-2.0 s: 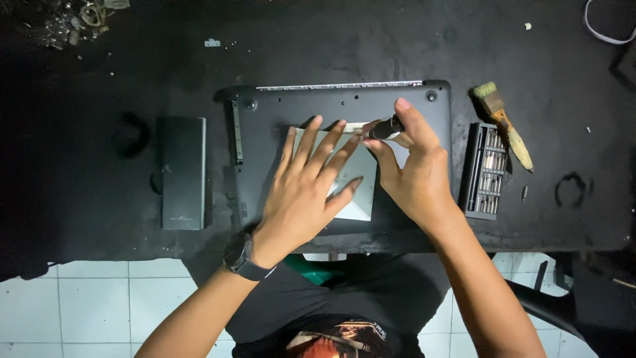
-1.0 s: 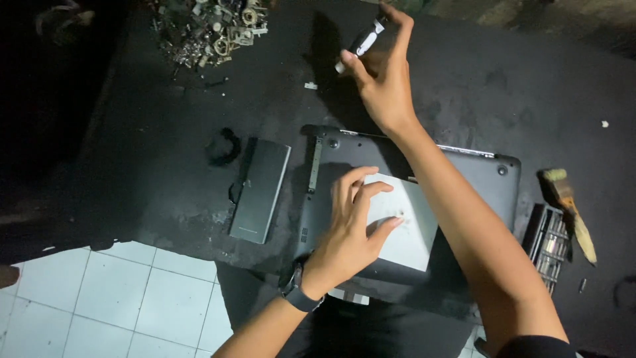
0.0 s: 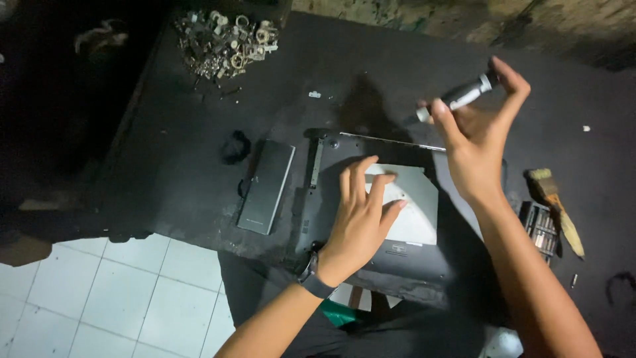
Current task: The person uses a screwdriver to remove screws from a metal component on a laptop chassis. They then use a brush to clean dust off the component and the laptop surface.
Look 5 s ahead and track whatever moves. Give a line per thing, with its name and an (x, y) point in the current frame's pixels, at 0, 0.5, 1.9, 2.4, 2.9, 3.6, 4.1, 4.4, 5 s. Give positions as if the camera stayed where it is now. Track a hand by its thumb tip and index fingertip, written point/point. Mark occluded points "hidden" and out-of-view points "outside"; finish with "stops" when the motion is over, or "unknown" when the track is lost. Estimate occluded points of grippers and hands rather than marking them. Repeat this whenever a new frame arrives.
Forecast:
black and white screwdriver: (457, 97) (463, 132) (472, 146) (470, 148) (455, 158) (492, 149) (454, 220) (439, 220) (416, 241)
silver metal optical drive: (401, 203) (419, 198) stops
left hand: (403, 203)/(391, 181) (410, 159)/(409, 148) (411, 169)/(406, 168) (408, 168)/(404, 169) (403, 169)/(401, 172) (395, 166)/(401, 155) (391, 220)/(409, 199) (387, 217)/(401, 205) (392, 218)/(407, 201)
right hand: (436, 100)/(486, 68) (456, 133)/(501, 107) (454, 152)/(521, 124) (451, 153)/(523, 121) (435, 167)/(501, 140) (461, 147)/(553, 133) (430, 224)/(487, 196) (418, 225)/(466, 199) (400, 243)/(429, 228)

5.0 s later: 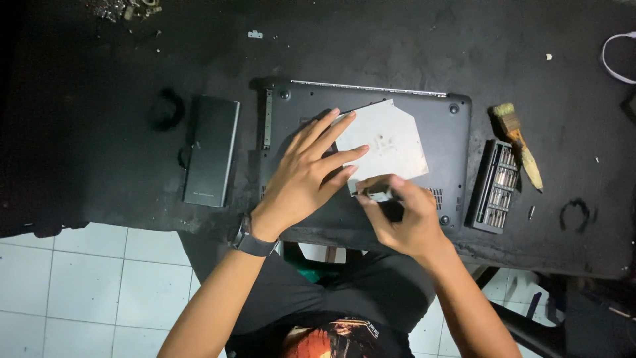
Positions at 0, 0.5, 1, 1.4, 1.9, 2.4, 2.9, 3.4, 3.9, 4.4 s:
black and white screwdriver: (380, 192) (363, 199) (361, 196) (365, 199) (369, 200) (369, 202) (368, 202) (360, 197) stops
right hand: (364, 197)/(392, 176) (358, 206)/(365, 187) (353, 204)/(366, 182) (357, 200)/(369, 183) (360, 204)/(377, 188) (358, 203)/(379, 191) (367, 202)/(377, 191) (357, 203)/(360, 187) (356, 206)/(363, 187) (354, 204)/(367, 188)

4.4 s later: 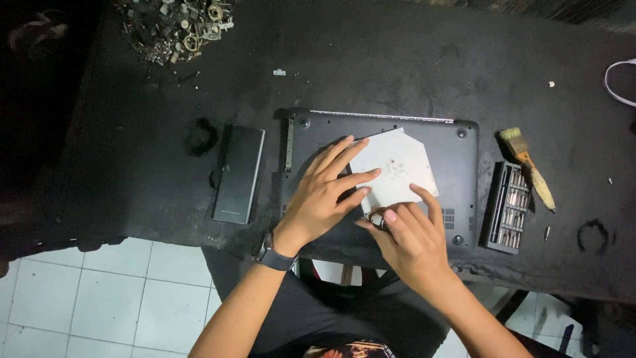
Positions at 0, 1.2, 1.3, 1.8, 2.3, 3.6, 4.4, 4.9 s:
right hand: (370, 222)/(382, 206) (371, 227)/(390, 208) (376, 226)/(389, 207) (369, 224)/(388, 211) (371, 218)/(387, 211) (373, 222)/(396, 214) (383, 222)/(394, 201) (387, 222)/(402, 199)

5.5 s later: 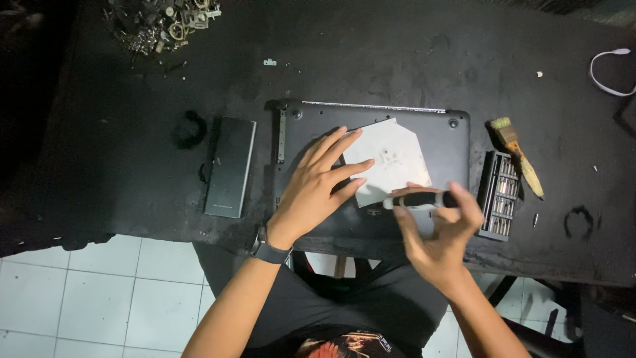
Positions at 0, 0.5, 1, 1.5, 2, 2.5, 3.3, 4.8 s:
black and white screwdriver: (417, 200) (396, 202) (400, 199) (513, 127) (483, 132) (482, 138) stops
silver metal optical drive: (385, 161) (384, 160) (385, 161) (384, 164) (386, 164) (381, 168) (369, 158) (354, 232)
wooden-handled paintbrush: (517, 152) (517, 152) (517, 152) (517, 152) (517, 152) (528, 156) outside (596, 355)
left hand: (364, 181)/(373, 166) (366, 182)/(373, 167) (364, 182)/(372, 167) (370, 190)/(372, 153) (371, 194)/(362, 139) (365, 197)/(360, 142) (342, 174)/(332, 132) (344, 174)/(334, 186)
right hand: (393, 209)/(441, 176) (384, 210)/(424, 181) (391, 202)/(439, 179) (505, 140)/(546, 108) (477, 145)/(492, 125) (509, 157)/(523, 149) (571, 190)/(578, 172) (470, 243)/(467, 228)

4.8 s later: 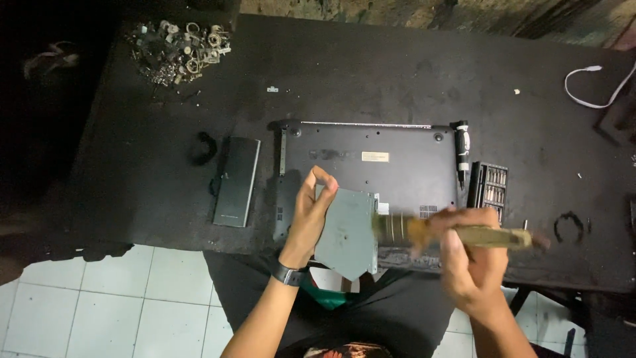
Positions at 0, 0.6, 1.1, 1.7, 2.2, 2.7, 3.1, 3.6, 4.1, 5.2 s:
silver metal optical drive: (347, 233) (344, 221) (347, 206) (348, 182) (349, 180) (351, 179) (345, 174) (350, 177) (336, 171) (340, 175)
wooden-handled paintbrush: (437, 232) (434, 238) (428, 257) (409, 250) (397, 250) (424, 228) (409, 248) (403, 239) (413, 207) (424, 206)
left hand: (336, 180)/(328, 192) (325, 175)/(326, 187) (314, 171)/(321, 177) (328, 181)/(322, 178) (326, 180)/(321, 175) (331, 189)/(325, 163) (318, 184)/(307, 162) (333, 192)/(327, 161) (328, 190)/(321, 161) (333, 194)/(327, 166)
right hand: (445, 234)/(443, 222) (438, 251)/(436, 247) (433, 278)/(429, 275) (428, 258)/(418, 247) (415, 262)/(410, 257) (443, 234)/(443, 228) (430, 254)/(442, 250) (409, 246)/(400, 231) (411, 234)/(415, 221) (423, 236)/(425, 230)

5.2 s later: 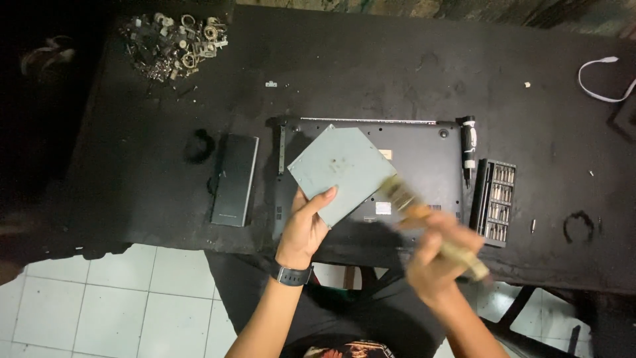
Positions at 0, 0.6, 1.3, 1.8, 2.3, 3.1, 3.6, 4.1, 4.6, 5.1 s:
silver metal optical drive: (340, 172) (342, 173) (380, 189) (378, 198) (382, 201) (364, 207) (354, 204) (342, 198) stops
wooden-handled paintbrush: (422, 218) (384, 251) (426, 254) (426, 248) (369, 281) (492, 229) (468, 222) (392, 236) (380, 221) (370, 216)
left hand: (331, 192)/(327, 163) (343, 204)/(334, 165) (368, 219)/(360, 197) (351, 205)/(366, 203) (349, 205)/(368, 204) (343, 208)/(337, 204) (334, 204)/(325, 209) (318, 192)/(312, 173) (301, 180)/(321, 159) (281, 195)/(329, 162)
right hand: (425, 237)/(427, 231) (396, 259)/(394, 250) (433, 273)/(441, 256) (424, 269)/(428, 258) (381, 300)/(382, 291) (509, 247)/(512, 235) (494, 224)/(490, 220) (401, 247)/(399, 242) (387, 222)/(387, 220) (373, 223)/(378, 224)

